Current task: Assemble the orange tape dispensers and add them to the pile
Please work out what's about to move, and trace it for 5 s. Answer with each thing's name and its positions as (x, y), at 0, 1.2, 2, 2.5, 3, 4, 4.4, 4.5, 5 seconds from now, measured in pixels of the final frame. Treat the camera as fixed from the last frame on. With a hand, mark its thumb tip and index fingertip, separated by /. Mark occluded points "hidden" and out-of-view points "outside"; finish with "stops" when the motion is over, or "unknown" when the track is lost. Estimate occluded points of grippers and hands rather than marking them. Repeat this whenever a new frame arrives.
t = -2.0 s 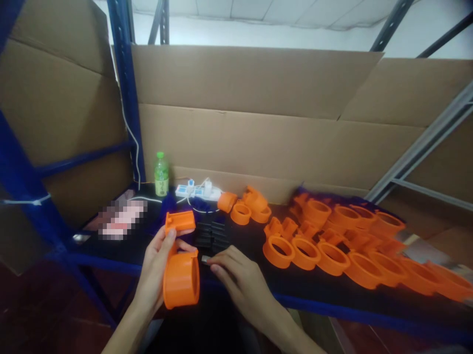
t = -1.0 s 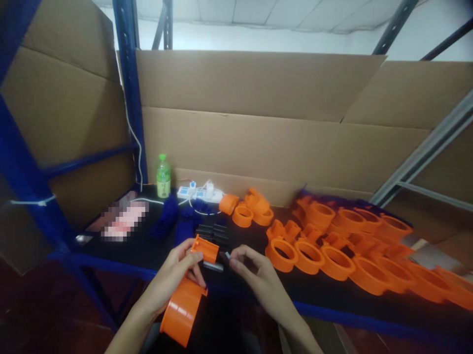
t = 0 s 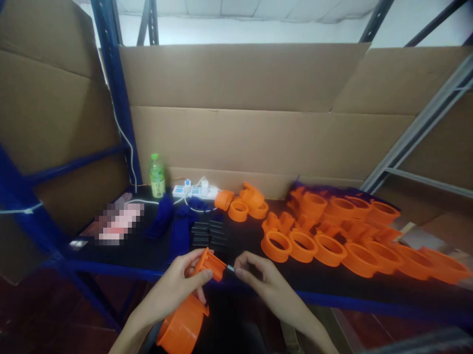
orange tape dispenser body: (188, 307) (186, 311) (207, 317) (201, 311) (198, 320) (202, 310) (200, 310) (199, 310) (200, 293)
small metal blade: (230, 267) (226, 267) (236, 270) (241, 270) (236, 273) (218, 254) (217, 256) (216, 254) (196, 235)
black plastic insert: hidden hidden hidden hidden hidden hidden (204, 229) (204, 229) (218, 223)
left hand: (215, 268)/(217, 249) (212, 272)/(214, 267) (231, 282)/(232, 269) (221, 276)/(222, 258) (226, 285)/(226, 275) (219, 266)/(221, 257) (220, 268)/(221, 263) (219, 267)/(221, 261) (202, 244)/(202, 241)
right hand: (236, 264)/(240, 273) (231, 261)/(233, 270) (239, 266)/(240, 273) (242, 262)/(243, 270) (243, 269)/(245, 279) (209, 235)/(211, 245) (203, 234)/(202, 228) (204, 233)/(202, 227) (219, 225)/(215, 219)

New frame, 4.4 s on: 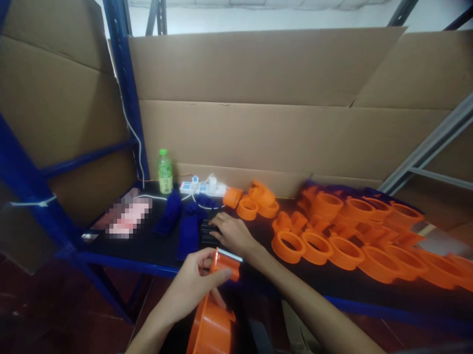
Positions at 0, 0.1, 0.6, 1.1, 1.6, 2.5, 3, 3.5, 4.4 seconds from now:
orange tape dispenser body: (213, 310) (212, 310) (213, 293) (211, 298) (196, 289) (205, 287) (204, 301) (209, 307) (184, 274)
small metal blade: (230, 256) (229, 254) (207, 233) (206, 236) (191, 228) (185, 228) (192, 232) (199, 238) hidden
black plastic insert: (213, 227) (213, 227) (230, 222) (210, 242) (195, 234) (191, 233) hidden hidden hidden
blue plastic side plate: hidden hidden hidden hidden (203, 200) (199, 235) (205, 238) (212, 245) (171, 225)
left hand: (233, 269)/(234, 262) (233, 267)/(233, 260) (214, 243)/(213, 239) (217, 244)/(215, 241) (192, 230)/(198, 233) (191, 231)/(191, 229) (195, 235)/(206, 240) (202, 240)/(207, 243) (173, 221)/(180, 218)
right hand: (212, 231)/(210, 225) (213, 231)/(211, 225) (231, 224)/(226, 218) (220, 246)/(213, 241) (205, 203)/(203, 198) (207, 239)/(202, 228) (217, 248)/(208, 245) (220, 262)/(213, 256) (194, 220)/(201, 225)

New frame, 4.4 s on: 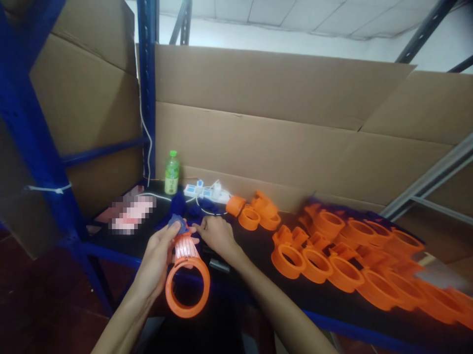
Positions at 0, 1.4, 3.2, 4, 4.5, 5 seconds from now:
orange tape dispenser body: (187, 275) (216, 276) (296, 212) hidden hidden (300, 225)
orange tape dispenser body: (263, 206) (263, 206) (263, 206) (263, 206) (265, 205) (235, 243)
blue plastic side plate: (178, 225) (193, 237) (274, 185) hidden hidden hidden
blue plastic guard flap: hidden (217, 239) (289, 189) hidden hidden hidden
left hand: (182, 222)/(187, 220) (199, 238)/(196, 219) (192, 233)/(190, 218) (212, 245)/(220, 244) (214, 248)/(221, 249) (198, 233)/(200, 219)
right hand: (197, 223)/(204, 229) (213, 243)/(217, 234) (283, 224)/(291, 195) unknown

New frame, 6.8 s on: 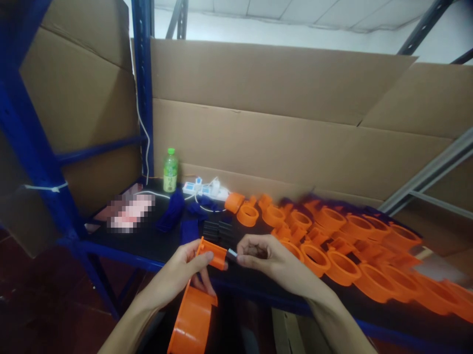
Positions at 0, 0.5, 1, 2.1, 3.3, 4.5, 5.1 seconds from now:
orange tape dispenser body: (196, 305) (212, 314) (203, 304) (198, 294) (197, 280) (195, 271) (179, 267)
small metal blade: (231, 255) (220, 257) (215, 244) (197, 231) (185, 224) hidden hidden
black plastic insert: hidden hidden (215, 225) (203, 238) (191, 230) hidden hidden
blue plastic side plate: hidden hidden hidden hidden (199, 229) (198, 226) (177, 221)
left hand: (217, 253)/(221, 256) (233, 269)/(234, 270) (221, 252)/(222, 255) (202, 234)/(206, 234) (190, 226)/(196, 228) (196, 226)/(200, 224) (177, 217)/(185, 217)
right hand: (235, 256)/(243, 261) (221, 257)/(228, 259) (214, 228)/(211, 222) (215, 230)/(206, 225) (207, 236)/(200, 228) (209, 235)/(200, 225) (197, 226)/(203, 230)

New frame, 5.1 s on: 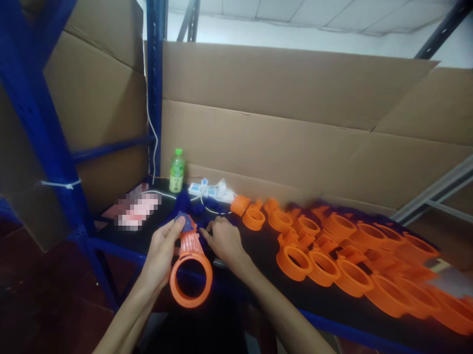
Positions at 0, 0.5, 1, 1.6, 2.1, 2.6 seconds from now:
orange tape dispenser body: (191, 268) (198, 261) (217, 266) (217, 265) (217, 266) (226, 265)
blue plastic side plate: (185, 222) (185, 219) (193, 230) (192, 237) (203, 259) (208, 258)
blue plastic guard flap: hidden hidden (220, 236) (221, 239) (231, 260) (237, 260)
left hand: (185, 217)/(192, 218) (185, 217)/(192, 216) (197, 229)/(190, 215) (203, 234)/(191, 214) (224, 268)/(205, 220) (227, 268)/(211, 220)
right hand: (203, 228)/(209, 232) (203, 225)/(208, 231) (213, 233)/(215, 231) (215, 242)/(217, 233) (223, 235)/(227, 232) (225, 232)/(224, 231)

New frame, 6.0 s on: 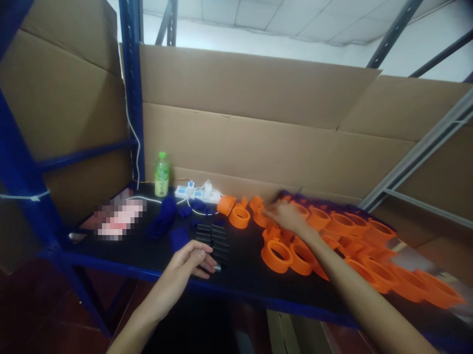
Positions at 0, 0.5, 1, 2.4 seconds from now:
orange tape dispenser body: (261, 212) (247, 199) (173, 263) (182, 282)
small metal blade: hidden hidden (210, 264) (224, 244)
left hand: (207, 247)/(214, 251) (201, 238)/(206, 229) (173, 224)/(179, 223) (192, 236)/(199, 235)
right hand: (268, 211)/(272, 211) (252, 216)/(255, 215) (213, 266)/(208, 263) (228, 242)/(230, 249)

